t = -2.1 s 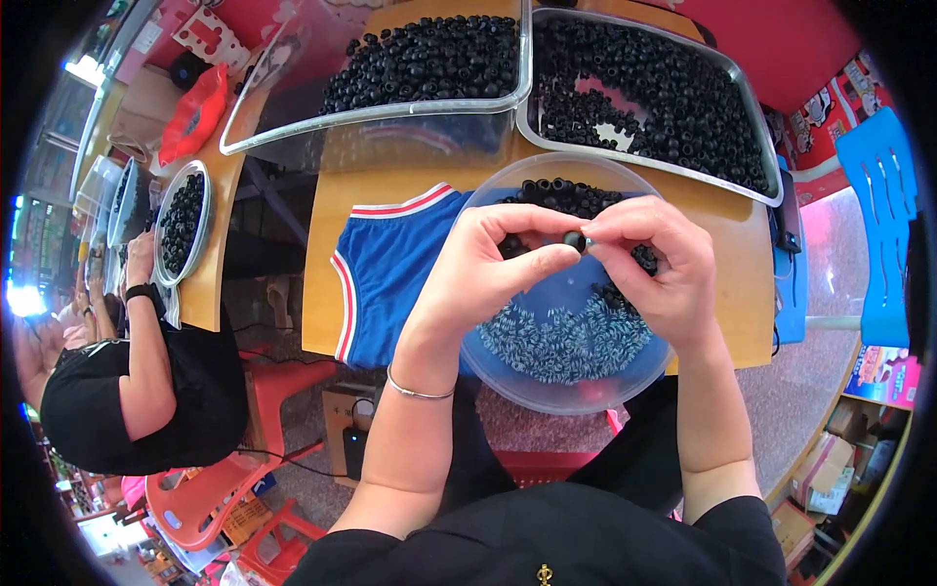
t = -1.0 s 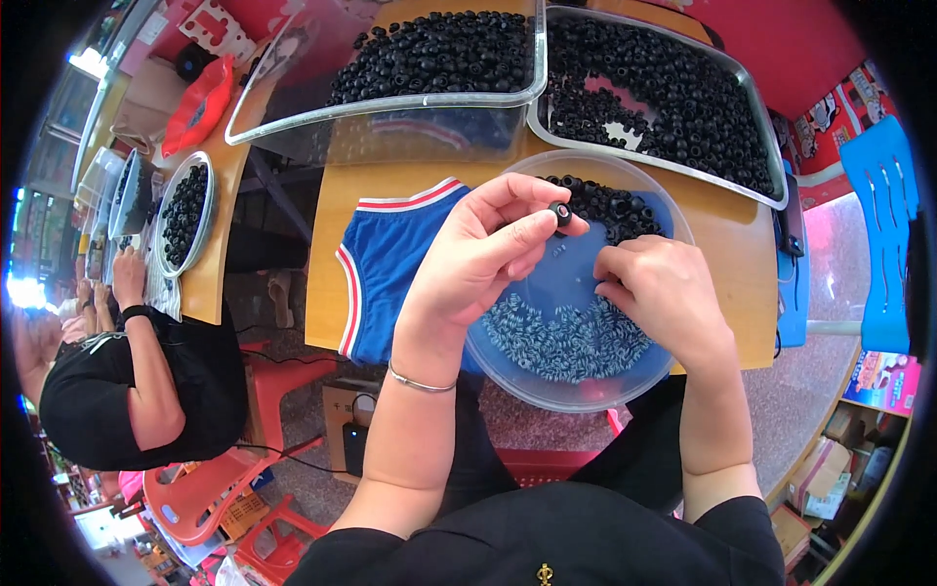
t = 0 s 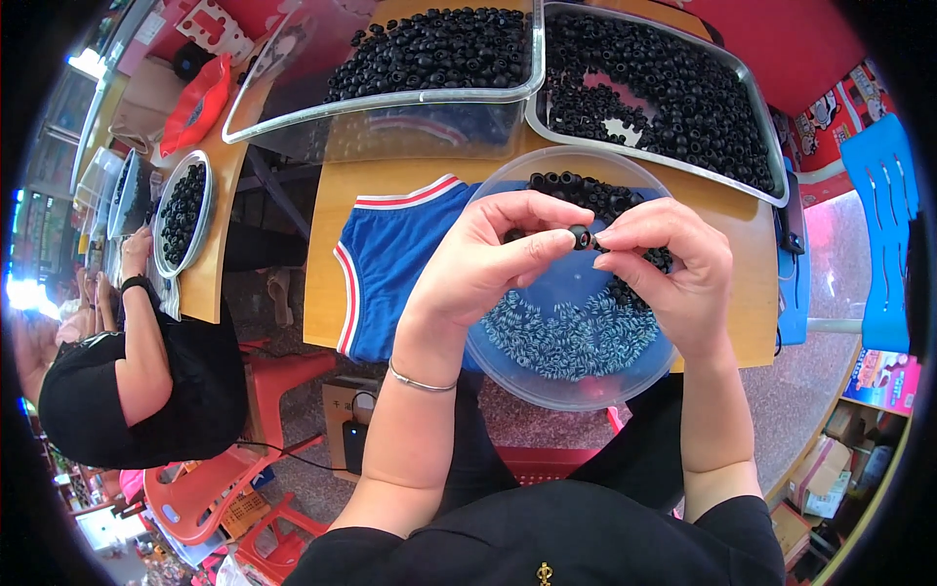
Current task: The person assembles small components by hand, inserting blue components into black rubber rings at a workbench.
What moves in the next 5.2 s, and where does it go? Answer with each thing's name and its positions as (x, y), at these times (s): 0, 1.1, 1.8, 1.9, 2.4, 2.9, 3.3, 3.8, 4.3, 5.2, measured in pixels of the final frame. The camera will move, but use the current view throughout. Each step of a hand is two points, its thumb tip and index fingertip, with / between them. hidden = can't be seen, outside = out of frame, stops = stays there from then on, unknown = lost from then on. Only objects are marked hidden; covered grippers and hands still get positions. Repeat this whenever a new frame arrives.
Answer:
black rubber ring: (578, 237) (581, 294) hidden hidden hidden hidden hidden hidden hidden hidden
black rubber ring: (512, 236) (521, 261) hidden hidden hidden hidden hidden hidden hidden hidden
black rubber ring: hidden hidden hidden hidden hidden hidden hidden hidden (551, 220) (596, 214)
left hand: (574, 237)/(587, 213) (587, 292)/(590, 211) (475, 25)/(483, 14) outside (520, 198)/(522, 185) (529, 235)/(527, 214) (531, 225)/(529, 217) (566, 214)/(562, 210) (561, 227)/(557, 202) (596, 226)/(594, 191)
right hand: (603, 254)/(611, 233) (587, 315)/(586, 276) (608, 239)/(600, 209) (603, 243)/(595, 221) (597, 216)/(589, 199) (590, 246)/(583, 232) (584, 253)/(578, 234) (591, 236)/(592, 211) (608, 211)/(607, 193) (624, 224)/(633, 205)

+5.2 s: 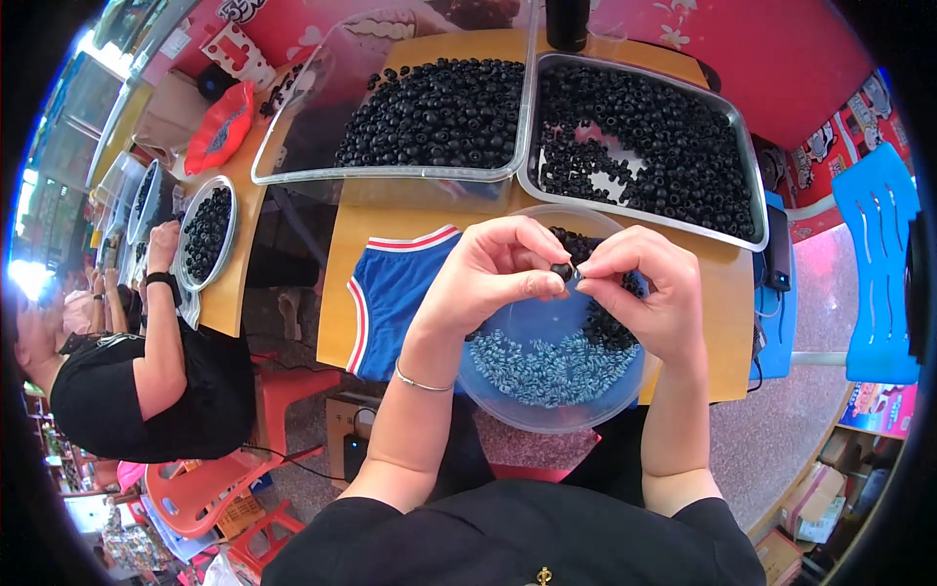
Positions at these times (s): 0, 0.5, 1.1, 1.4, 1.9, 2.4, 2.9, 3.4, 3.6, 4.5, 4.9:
black rubber ring: (562, 272) (550, 257) (540, 249) (542, 253) (543, 257) (542, 259) (547, 271) (545, 277) (547, 291) hidden hidden
left hand: (561, 283)/(562, 253) (546, 253)/(556, 240) (534, 243)/(551, 230) (534, 247)/(553, 234) (543, 258)/(556, 240) (537, 256)/(553, 238) (539, 266)/(551, 251) (542, 270)/(553, 249) (546, 282)/(550, 238) (538, 246)/(547, 241) (533, 275)/(533, 254)
right hand: (587, 280)/(593, 266) (581, 293)/(596, 273) (586, 274)/(577, 257) (583, 286)/(577, 276) (579, 285)/(573, 273) (575, 274)/(572, 256) (564, 279)/(569, 260) (556, 295)/(560, 270) (555, 311)/(556, 279) (557, 319)/(556, 306) (576, 315)/(579, 304)

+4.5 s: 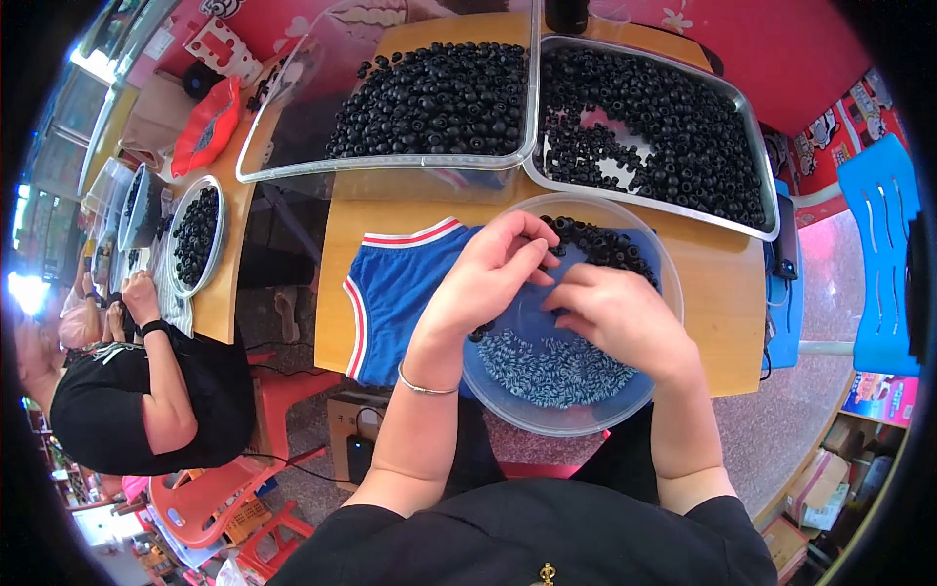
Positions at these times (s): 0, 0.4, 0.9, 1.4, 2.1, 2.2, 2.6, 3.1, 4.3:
black rubber ring: hidden (539, 265) (550, 243) (541, 234) (543, 238) (545, 236) (552, 243) (560, 259) (568, 266)
left hand: (548, 239)/(557, 233) (542, 269)/(542, 247) (552, 244)/(560, 228) (536, 220)/(556, 223) (547, 235)/(555, 222) (545, 233)/(555, 220) (545, 241)/(548, 227) (562, 258)/(565, 233) (564, 267)/(564, 240)
right hand: (570, 317)/(568, 303) (588, 311)/(591, 300) (615, 304)/(614, 298) (602, 324)/(601, 313) (589, 327)/(582, 325) (586, 331)/(579, 329) (589, 321)/(589, 317) (586, 272)/(586, 254) (587, 280)/(586, 256)

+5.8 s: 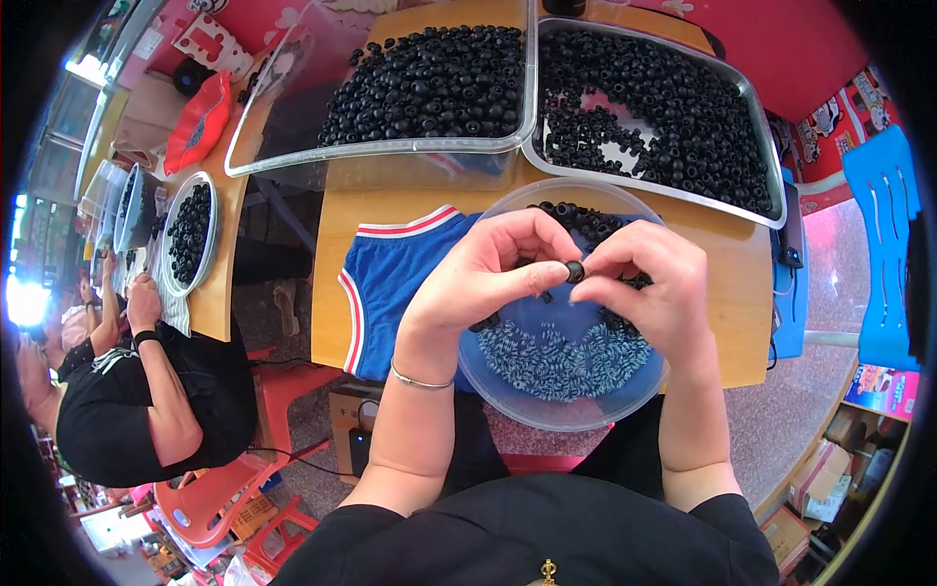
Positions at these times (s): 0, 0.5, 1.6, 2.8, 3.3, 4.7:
black rubber ring: (572, 271) (539, 229) (562, 263) (568, 268) (569, 287) hidden
left hand: (566, 269)/(574, 242) (525, 218)/(539, 202) (555, 257)/(561, 235) (564, 259)/(572, 243) (565, 274)/(571, 211) (524, 289)/(517, 265)
right hand: (585, 283)/(603, 266) (588, 291)/(580, 278) (593, 270)/(590, 244) (578, 288)/(596, 260) (569, 312)/(580, 270) (607, 293)/(606, 275)

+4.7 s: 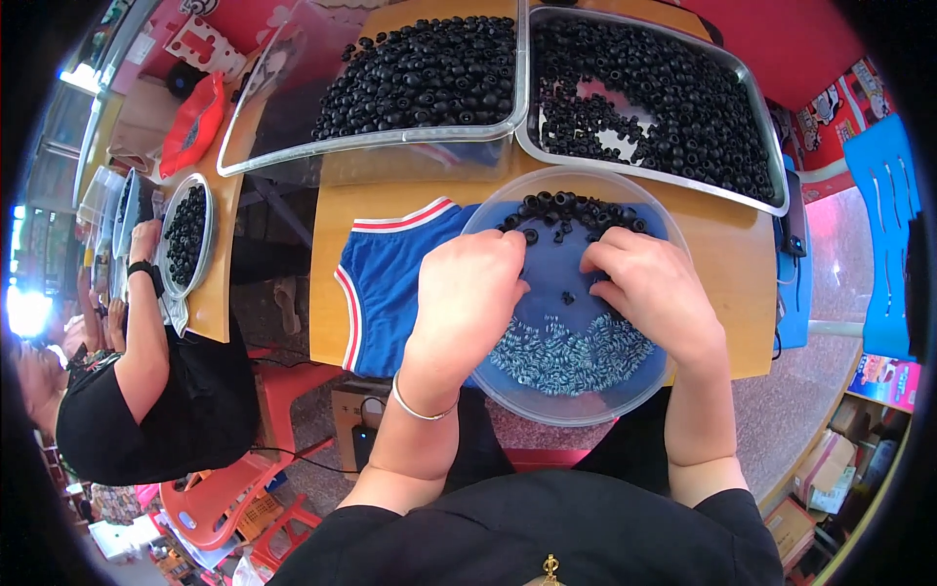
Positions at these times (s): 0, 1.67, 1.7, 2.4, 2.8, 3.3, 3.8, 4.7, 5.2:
black rubber ring: hidden (560, 230) (560, 231) (552, 220) (576, 259) (576, 263) (578, 266) (577, 287) hidden
left hand: (523, 282)/(515, 257) (550, 214)/(567, 216) (550, 212)/(568, 214) (543, 215)/(569, 190) (573, 258)/(583, 235) (576, 263)/(584, 240) (577, 266)/(584, 235) (590, 292)/(597, 227) (453, 102)/(446, 77)
right hand: (609, 285)/(607, 266) (578, 296)/(582, 275) (576, 304)/(575, 285) (604, 247)/(611, 226) (587, 279)/(604, 252) (581, 287)/(602, 258) (582, 290)/(596, 253) (575, 333)/(581, 252) (607, 230)/(609, 212)

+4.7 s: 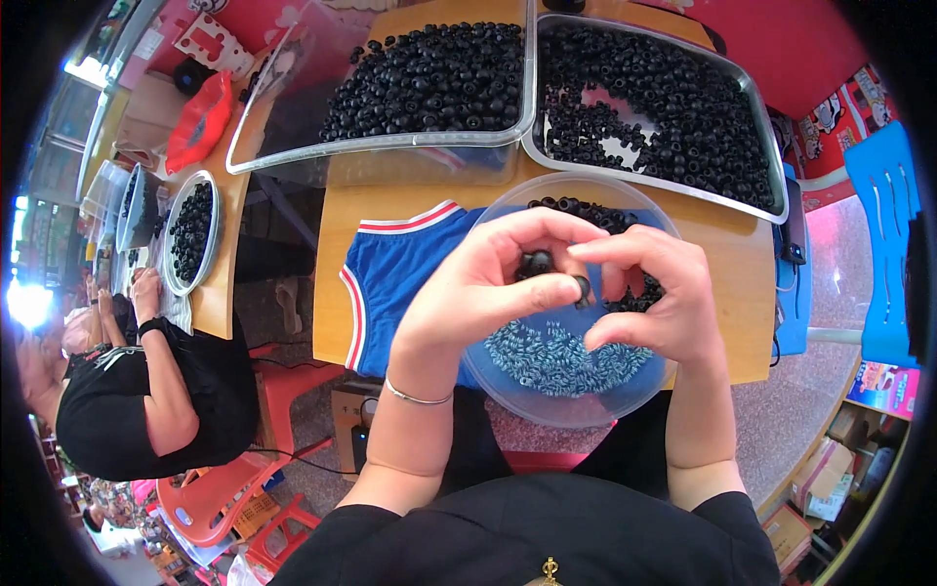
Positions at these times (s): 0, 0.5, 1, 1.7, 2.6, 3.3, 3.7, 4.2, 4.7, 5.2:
black rubber ring: hidden hidden hidden (549, 239) (569, 258) (560, 236) (561, 238) (568, 247) (569, 255) (569, 260)
left hand: (593, 293)/(601, 231) (464, 107)/(458, 83) (535, 265)/(542, 238) (552, 240)/(562, 219) (568, 256)/(582, 235) (558, 233)/(574, 217) (555, 229)/(574, 216) (561, 247)/(566, 224) (563, 248)/(571, 231) (568, 248)/(579, 243)
right hand: (578, 335)/(585, 255) (610, 234)/(612, 218) (605, 261)/(603, 252) (585, 312)/(580, 301) (590, 259)/(596, 247) (613, 260)/(606, 253) (613, 259)/(607, 253) (596, 263)/(602, 242) (589, 273)/(601, 262) (584, 281)/(596, 261)

